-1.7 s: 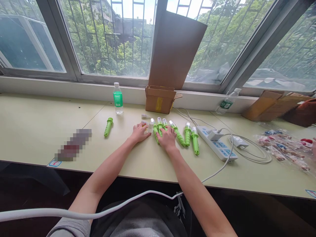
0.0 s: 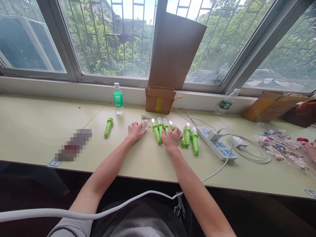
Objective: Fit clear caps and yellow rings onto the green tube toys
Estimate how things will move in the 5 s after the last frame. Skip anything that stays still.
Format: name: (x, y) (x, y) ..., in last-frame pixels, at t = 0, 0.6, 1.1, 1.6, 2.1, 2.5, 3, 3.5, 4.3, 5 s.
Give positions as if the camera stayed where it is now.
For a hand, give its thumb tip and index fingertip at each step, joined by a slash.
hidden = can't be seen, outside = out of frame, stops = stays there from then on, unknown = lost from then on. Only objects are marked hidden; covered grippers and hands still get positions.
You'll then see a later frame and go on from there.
green tube toy with clear cap: (178, 134) (176, 133) (175, 133) (174, 132) (176, 132) (176, 134) (171, 133) stops
green tube toy with clear cap: (187, 134) (187, 134) (187, 134) (187, 135) (183, 131) (183, 131) (179, 126) (184, 124) (178, 131) (177, 122)

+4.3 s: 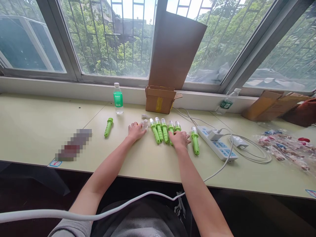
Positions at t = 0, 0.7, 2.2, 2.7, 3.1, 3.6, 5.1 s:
green tube toy with clear cap: (178, 131) (178, 122) (178, 123) (178, 132) (178, 135) stops
green tube toy: (195, 143) (195, 143) (195, 143) (195, 143) (196, 144) (186, 136) (175, 127)
clear plastic cap: (194, 130) (194, 130) (194, 130) (194, 130) (194, 130) (183, 127) (177, 113)
left hand: (146, 130)/(143, 127) (146, 130)/(143, 127) (146, 130)/(143, 127) (146, 130)/(143, 127) (146, 130)/(143, 127) (146, 130)/(143, 127) (145, 122)/(143, 117)
right hand: (171, 132)/(174, 135) (176, 125)/(180, 120) (177, 128)/(181, 124) (176, 136)/(179, 134) (184, 133)/(187, 132) (184, 138)/(186, 136) (170, 127)/(172, 128)

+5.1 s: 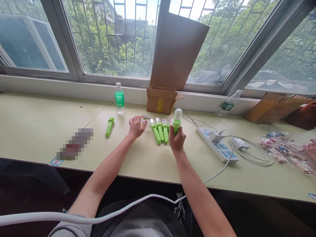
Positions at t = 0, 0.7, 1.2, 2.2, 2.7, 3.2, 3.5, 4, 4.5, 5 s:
green tube toy: (176, 128) (155, 137) (155, 131) (147, 140) (147, 136) (146, 139) (146, 136) (150, 136) (145, 133) (149, 133)
clear plastic cap: (178, 114) (150, 120) (150, 116) (141, 125) (143, 125) (141, 126) (142, 125) (148, 123) (139, 120) (138, 118)
left hand: (146, 122)/(144, 118) (151, 120)/(151, 120) (153, 118)/(151, 117) (145, 115)/(142, 122) (146, 117)/(140, 123) (145, 116)/(140, 124) (146, 118)/(140, 124) (148, 120)/(152, 117) (147, 116)/(142, 118) (144, 114)/(140, 113)
right hand: (171, 127)/(173, 129) (152, 133)/(148, 135) (150, 133)/(153, 137) (140, 142)/(146, 144) (144, 140)/(147, 141) (139, 144)/(145, 144) (142, 141)/(145, 143) (143, 136)/(147, 141) (146, 135)/(144, 138) (147, 136)/(149, 134)

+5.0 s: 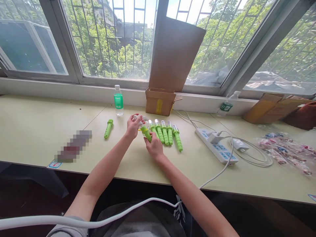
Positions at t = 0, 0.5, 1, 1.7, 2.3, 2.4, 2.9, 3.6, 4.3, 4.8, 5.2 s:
clear plastic cap: (137, 120) (137, 123) (139, 123) (140, 124) (140, 125) (140, 124) (137, 119) (139, 118) (143, 119) (146, 121) (126, 122)
left hand: (142, 116)/(138, 115) (139, 125)/(139, 124) (140, 127)/(141, 125) (142, 128)/(143, 123) (140, 128)/(140, 126) (141, 130)/(141, 125) (140, 123)/(138, 116) (145, 121)/(141, 113) (147, 121)/(145, 115) (148, 120)/(145, 113) (119, 109)/(122, 114)

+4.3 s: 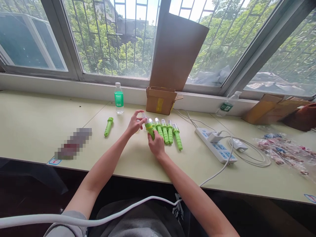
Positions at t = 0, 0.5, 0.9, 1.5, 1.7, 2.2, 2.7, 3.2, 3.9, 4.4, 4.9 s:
clear plastic cap: (144, 117) (147, 120) (126, 120) (138, 122) (137, 122) (137, 124) (141, 124) (142, 121) stops
left hand: (148, 120)/(145, 113) (149, 118)/(146, 111) (119, 107)/(123, 111) (141, 118)/(140, 117) (142, 119)/(139, 117) (143, 118)/(137, 115) (144, 119)/(138, 117) (144, 119)/(139, 116) (144, 119)/(140, 116) stops

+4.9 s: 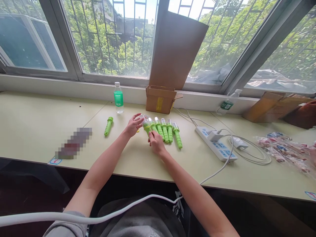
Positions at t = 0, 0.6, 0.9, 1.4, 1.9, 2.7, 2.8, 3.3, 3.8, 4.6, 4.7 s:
left hand: (144, 119)/(141, 115) (146, 118)/(146, 119) (146, 119)/(145, 120) (145, 118)/(146, 118) (147, 118)/(147, 120) (145, 118)/(147, 118) (146, 118)/(148, 119) (147, 119)/(148, 121) (146, 117)/(148, 119) (147, 118)/(147, 121) (146, 118)/(147, 121)

